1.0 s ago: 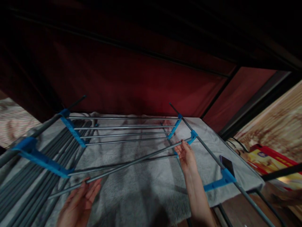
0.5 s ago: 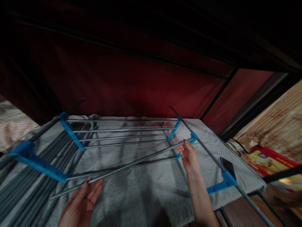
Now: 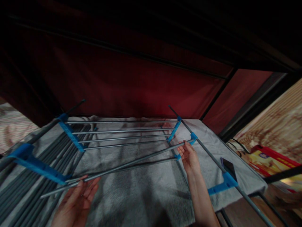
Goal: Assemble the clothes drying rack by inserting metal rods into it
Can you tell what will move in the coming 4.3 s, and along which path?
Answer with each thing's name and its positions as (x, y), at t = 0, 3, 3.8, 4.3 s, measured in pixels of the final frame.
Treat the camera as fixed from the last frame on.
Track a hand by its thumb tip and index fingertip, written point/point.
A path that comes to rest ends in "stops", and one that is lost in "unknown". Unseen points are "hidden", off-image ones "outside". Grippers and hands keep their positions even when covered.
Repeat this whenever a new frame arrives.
grey metal rod: (125, 166) (131, 161) (127, 161) (134, 155)
left hand: (86, 178)/(84, 181) (68, 159)/(53, 162) (62, 161)/(51, 166) (23, 166)/(18, 163)
right hand: (185, 142)/(186, 144) (168, 172)/(172, 155) (156, 166)/(150, 158) (156, 160)/(151, 153)

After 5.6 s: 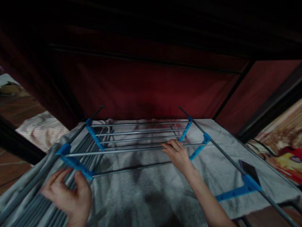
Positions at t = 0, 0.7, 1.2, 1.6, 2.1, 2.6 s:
metal drying rack with blue connectors: (144, 144) (144, 144) (148, 138) stops
right hand: (164, 149)/(160, 145) (206, 153)/(209, 151) (196, 140)/(202, 137) (197, 141)/(201, 137) (192, 138)/(201, 137) (193, 137)/(200, 138)

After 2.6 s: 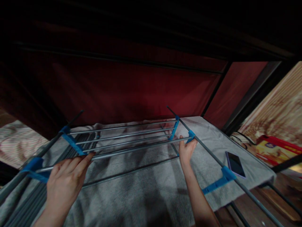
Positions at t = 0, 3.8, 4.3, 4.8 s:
grey metal rod: (127, 149) (145, 151) stops
metal drying rack with blue connectors: (135, 141) (141, 148) (141, 149) (133, 151)
left hand: (89, 165)/(95, 153) (47, 170)/(51, 167) (46, 170)/(54, 168) (46, 170)/(50, 165)

